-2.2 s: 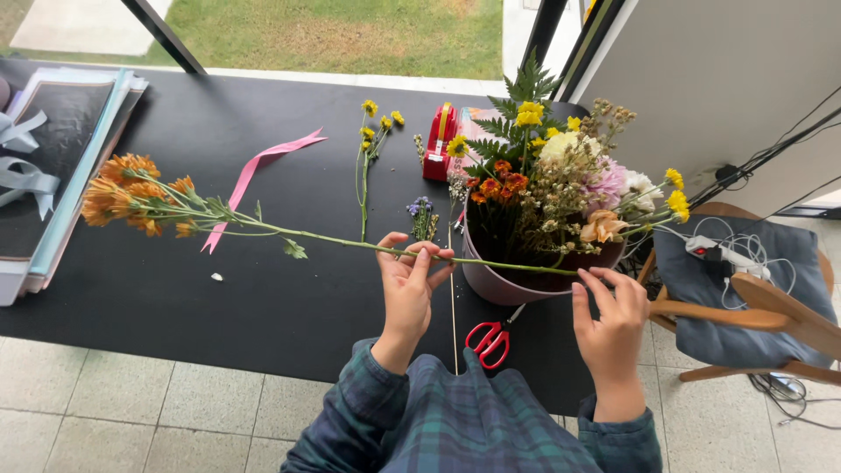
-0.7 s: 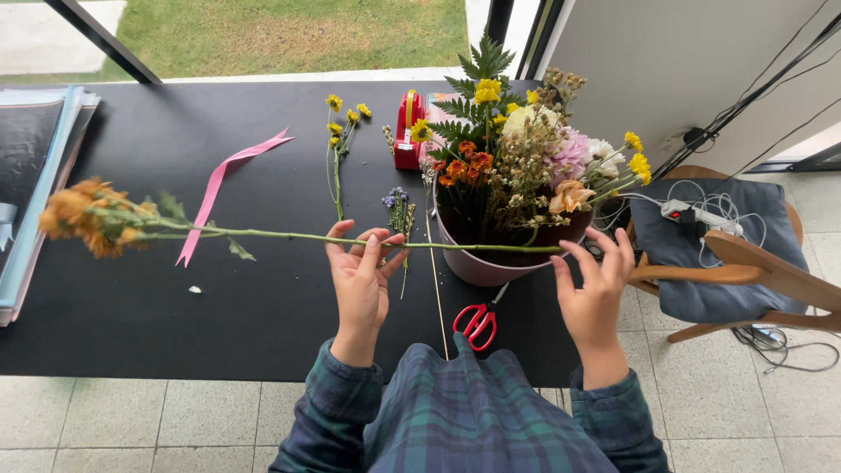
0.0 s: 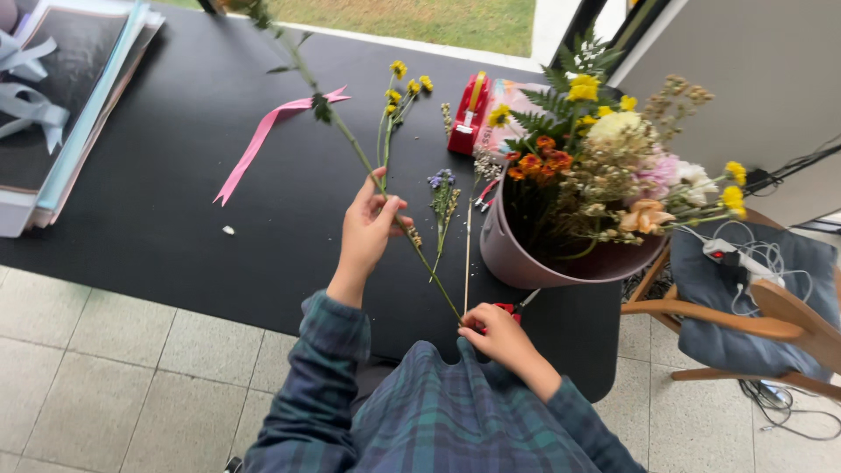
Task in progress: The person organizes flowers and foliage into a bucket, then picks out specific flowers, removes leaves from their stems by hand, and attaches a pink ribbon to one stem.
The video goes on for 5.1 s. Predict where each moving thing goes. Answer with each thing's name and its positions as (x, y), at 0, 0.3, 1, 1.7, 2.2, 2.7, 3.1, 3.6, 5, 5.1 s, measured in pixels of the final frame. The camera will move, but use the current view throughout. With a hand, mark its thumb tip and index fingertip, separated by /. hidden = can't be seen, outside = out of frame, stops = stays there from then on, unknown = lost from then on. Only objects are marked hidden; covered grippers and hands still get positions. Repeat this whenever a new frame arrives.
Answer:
long-stemmed orange chrysanthemum: (340, 126) (358, 129) (347, 128) (335, 141) stops
pink satin ribbon: (263, 130) (263, 130) (263, 130) (279, 129) (214, 106) (241, 148) (361, 155) (437, 178) (515, 214) (515, 214)
left hand: (394, 198)/(378, 167) (371, 168)/(366, 145) (339, 179)/(342, 160) (270, 178)/(262, 167) (246, 153)/(240, 147) (295, 191)/(297, 185) (360, 216)/(364, 204) (425, 233)/(428, 220) (572, 238)/(560, 239) (578, 239)/(566, 234)
right hand: (461, 333)/(464, 328) (398, 308)/(402, 300) (319, 276)/(326, 273) (316, 272)/(324, 274) (310, 229)/(322, 221) (318, 204)/(321, 198) (427, 182)/(427, 179) (452, 212)/(472, 187) (612, 263)/(609, 254) (615, 264)/(611, 253)

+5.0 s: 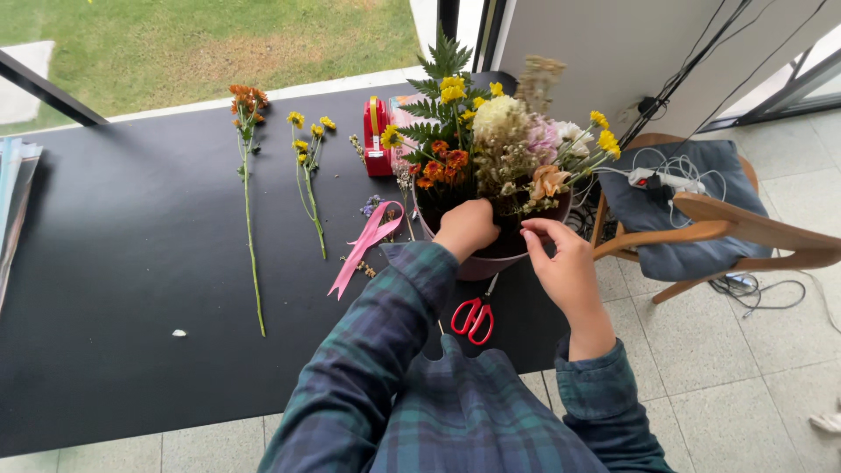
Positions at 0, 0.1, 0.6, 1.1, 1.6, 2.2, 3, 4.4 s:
bunch of dried beige flowers: (510, 160) (510, 159) (499, 156) (413, 146) (423, 178) (389, 192) (288, 215) (322, 235)
left hand: (493, 221)/(483, 226) (499, 219)/(488, 219) (485, 211)/(475, 194) (448, 201)/(441, 198) (466, 235)/(442, 239) (471, 244)/(465, 229) (367, 201)/(377, 203) (404, 221)/(414, 215)
right hand: (526, 234)/(519, 226) (528, 233)/(521, 225) (528, 234)/(524, 227) (501, 233)/(502, 219) (464, 242)/(453, 227) (464, 248)/(455, 245) (526, 230)/(521, 208) (499, 235)/(495, 225)

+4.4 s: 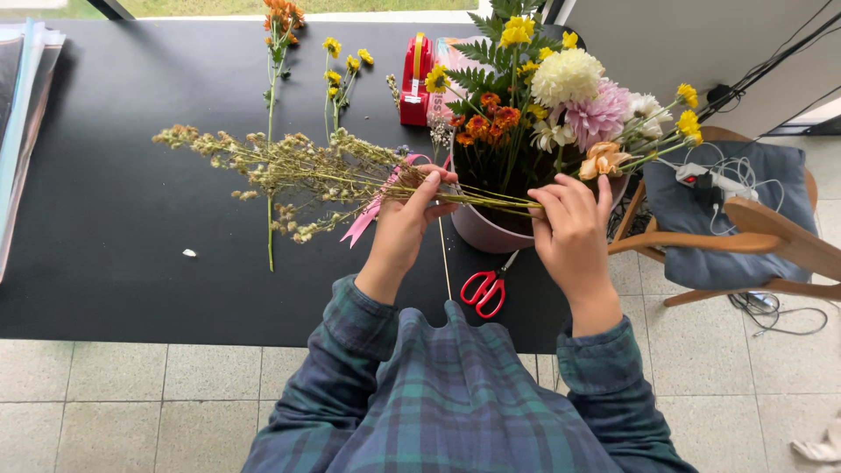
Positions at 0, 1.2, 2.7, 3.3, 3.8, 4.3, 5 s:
bunch of dried beige flowers: (344, 177) (354, 159) (356, 192) (317, 158) (256, 163) (213, 137) (231, 116)
left hand: (435, 177)/(446, 172) (437, 173)/(428, 164) (425, 188)/(415, 186) (364, 199)/(353, 177) (295, 207)/(293, 185) (240, 207)/(242, 196) (229, 222)/(230, 211)
right hand: (534, 209)/(532, 197) (528, 209)/(531, 203) (520, 219)/(527, 196) (426, 285)/(432, 268) (334, 278)/(324, 267) (241, 252)/(242, 244) (246, 186)/(249, 180)

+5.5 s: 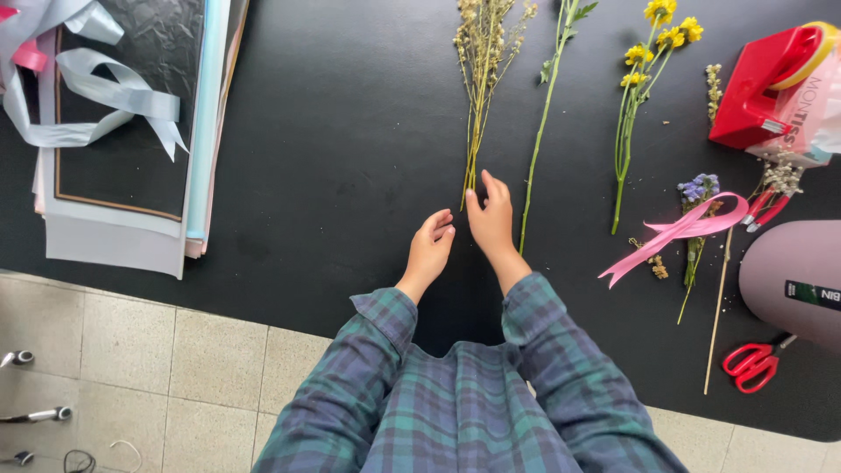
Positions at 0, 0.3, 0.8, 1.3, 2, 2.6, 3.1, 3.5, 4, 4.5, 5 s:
left hand: (451, 230)/(447, 210) (463, 238)/(460, 219) (593, 253)/(598, 231) outside outside outside outside outside outside outside outside
right hand: (470, 191)/(485, 171) (507, 235)/(516, 215) (708, 287)/(715, 272) outside outside outside outside outside outside outside outside

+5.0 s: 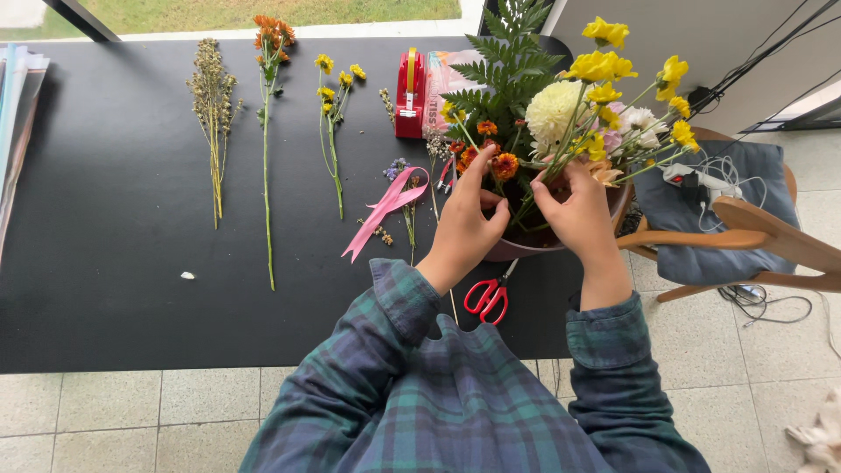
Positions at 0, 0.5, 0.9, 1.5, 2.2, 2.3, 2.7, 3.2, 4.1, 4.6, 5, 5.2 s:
bunch of yellow daisies: (573, 131) (553, 148) (565, 148) (569, 154) (547, 180) (531, 190) (513, 192) (533, 160) (400, 155) (400, 159) (400, 165) (403, 168)
left hand: (500, 202)/(491, 146) (490, 189)/(498, 170) (501, 200)/(488, 166) (503, 185)/(508, 164) (505, 208)/(513, 196) (502, 214)/(505, 208) (500, 216)/(497, 208) (509, 225)/(497, 180) (453, 168)/(467, 166) (468, 181)/(480, 180) (471, 186)/(472, 170) (477, 191)/(478, 167)
right hand: (537, 184)/(536, 172) (523, 207)/(521, 191) (523, 201)/(523, 178) (524, 198)/(525, 174) (515, 210)/(526, 189) (507, 209)/(517, 187) (493, 225)/(493, 201) (504, 203)/(532, 188) (533, 217)/(530, 187) (517, 215)/(514, 199) (518, 222)/(513, 218) (521, 229)/(518, 224)

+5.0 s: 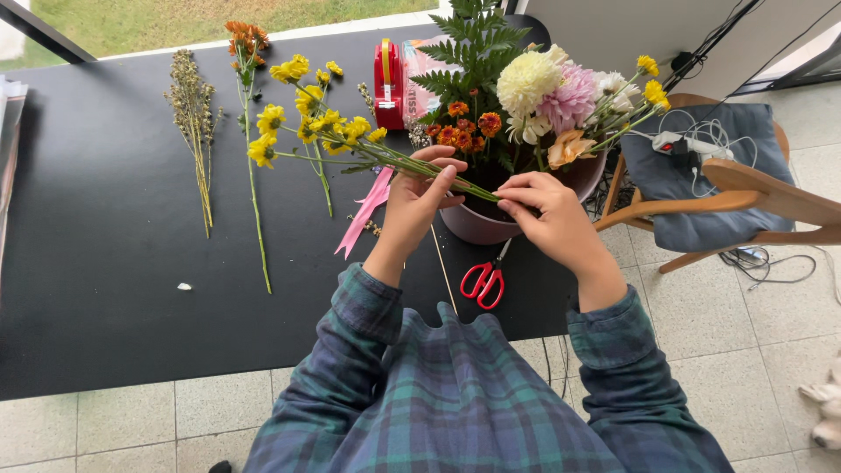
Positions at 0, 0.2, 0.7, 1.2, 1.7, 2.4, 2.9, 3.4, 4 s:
bunch of yellow daisies: (376, 152) (380, 156) (381, 161) (382, 166) (378, 172) (380, 171) (369, 169) (372, 171) (366, 174)
left hand: (450, 168)/(451, 152) (457, 173)/(456, 149) (437, 164)/(440, 149) (435, 164)/(440, 162) (434, 170)/(438, 167) (432, 167)/(436, 166) (418, 160)/(424, 158) (417, 162)/(414, 161) (408, 165)/(404, 165)
right hand: (502, 201)/(496, 197) (505, 207)/(501, 202) (533, 198)/(527, 192) (503, 203)/(516, 158) (500, 203)/(505, 181) (525, 160)/(531, 112) (506, 191)/(493, 180) (500, 188)/(509, 140) (492, 196)/(496, 155)

